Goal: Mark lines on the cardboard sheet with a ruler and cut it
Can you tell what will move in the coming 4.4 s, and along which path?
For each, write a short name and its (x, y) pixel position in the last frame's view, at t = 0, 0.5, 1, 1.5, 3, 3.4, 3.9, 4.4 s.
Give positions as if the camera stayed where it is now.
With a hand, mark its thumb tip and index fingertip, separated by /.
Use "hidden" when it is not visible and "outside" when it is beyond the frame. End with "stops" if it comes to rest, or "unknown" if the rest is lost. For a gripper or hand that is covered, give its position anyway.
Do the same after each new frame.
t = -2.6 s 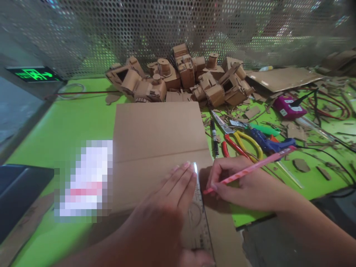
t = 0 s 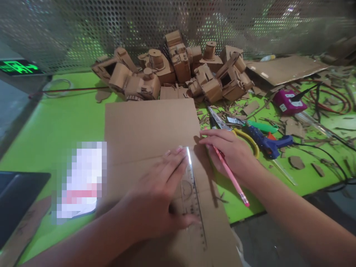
pink pencil: (229, 174) (230, 177) (253, 151) (228, 119) (231, 142) (231, 143) (232, 147) (234, 144)
left hand: (191, 218)/(187, 158) (196, 221)/(187, 159) (196, 222)/(185, 160) (190, 216)/(186, 159) (190, 211)/(186, 158) stops
right hand: (210, 148)/(200, 145) (211, 152)/(198, 149) (209, 146)/(200, 143) (195, 136)/(192, 142) (196, 147)/(194, 147) (196, 149)/(194, 150) (201, 168)/(200, 171) (198, 161)/(197, 162)

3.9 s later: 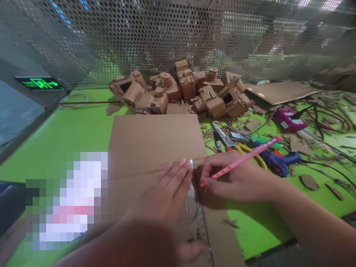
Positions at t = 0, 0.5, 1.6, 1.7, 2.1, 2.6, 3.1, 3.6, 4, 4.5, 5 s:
clear plastic ruler: (195, 210) (195, 210) (195, 210) (195, 211) (195, 208) (191, 181) (190, 178) stops
pink pencil: (240, 161) (242, 158) (233, 146) (236, 150) (225, 189) (224, 189) (232, 167) (225, 130) (224, 133) stops
left hand: (195, 237)/(194, 174) (194, 238)/(193, 174) (196, 243)/(192, 172) (196, 243)/(191, 172) (201, 242)/(193, 169) (198, 200)/(187, 145) (196, 196)/(187, 143) (198, 193)/(187, 141) (195, 191)/(188, 142) (195, 189)/(190, 142) (197, 189)/(189, 143)
right hand: (209, 184)/(207, 187) (205, 176)/(204, 177) (200, 157)/(198, 158) (201, 153)/(197, 155) (205, 162)/(193, 159) (206, 163)/(194, 159) (207, 152)/(194, 152) (196, 133)/(197, 143) (196, 140)/(197, 143) stops

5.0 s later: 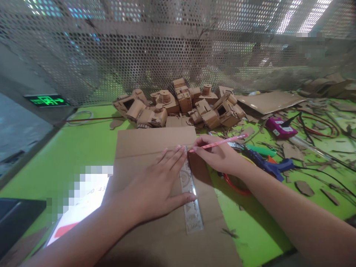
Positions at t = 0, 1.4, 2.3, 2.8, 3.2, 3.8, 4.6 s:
clear plastic ruler: (190, 186) (190, 186) (185, 168) (185, 164) (183, 160) stops
pink pencil: (219, 143) (219, 147) (220, 140) (207, 125) (205, 124) stops
left hand: (196, 199)/(187, 154) (196, 200)/(187, 154) (193, 180)/(184, 141) (192, 176)/(184, 139) (190, 172)/(182, 135) (190, 173)/(182, 136) (190, 168)/(180, 135)
right hand: (195, 149)/(194, 152) (197, 164)/(197, 167) (197, 150)/(197, 153) (188, 132)/(190, 132) (186, 129)/(188, 133) stops

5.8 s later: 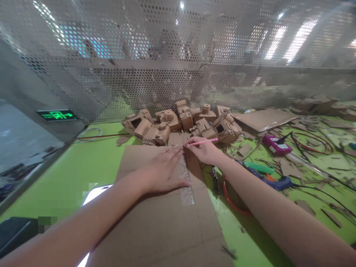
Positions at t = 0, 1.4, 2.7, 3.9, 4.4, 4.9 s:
clear plastic ruler: (185, 175) (185, 175) (165, 175) (82, 182) (78, 184) (78, 184)
pink pencil: (201, 142) (202, 143) (204, 152) (196, 206) (201, 217) (208, 230)
left hand: (191, 186)/(183, 151) (191, 186)/(184, 150) (172, 185)/(167, 149) (89, 184)/(89, 179) unknown
right hand: (188, 146)/(185, 148) (189, 151)/(188, 154) (192, 155)/(190, 162) (198, 183)/(177, 178) unknown

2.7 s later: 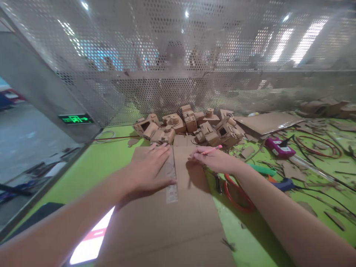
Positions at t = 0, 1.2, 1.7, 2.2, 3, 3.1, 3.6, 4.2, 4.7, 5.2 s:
large cardboard sheet: (166, 203) (166, 203) (166, 203) (166, 203) (166, 203) (166, 203) (166, 203) (166, 203) (184, 212) hidden
clear plastic ruler: (171, 173) (101, 177) (97, 179) (97, 179) (97, 179) (97, 179) (97, 179) (97, 179) (97, 179) hidden
pink pencil: (206, 152) (198, 199) (203, 208) (208, 218) outside outside (293, 253) (258, 182) (233, 166) (233, 166)
scissors with red and yellow handles: (228, 179) (228, 179) (228, 179) (228, 179) (228, 179) (228, 179) (228, 179) (228, 179) (228, 179) (237, 179)
left hand: (177, 182)/(173, 150) (106, 179)/(106, 174) unknown
right hand: (195, 155)/(194, 162) (201, 181)/(182, 177) unknown

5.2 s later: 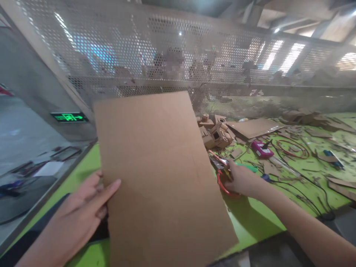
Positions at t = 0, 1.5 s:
scissors with red and yellow handles: (225, 173) (216, 152)
right hand: (228, 182)/(227, 172) (200, 158)/(204, 153)

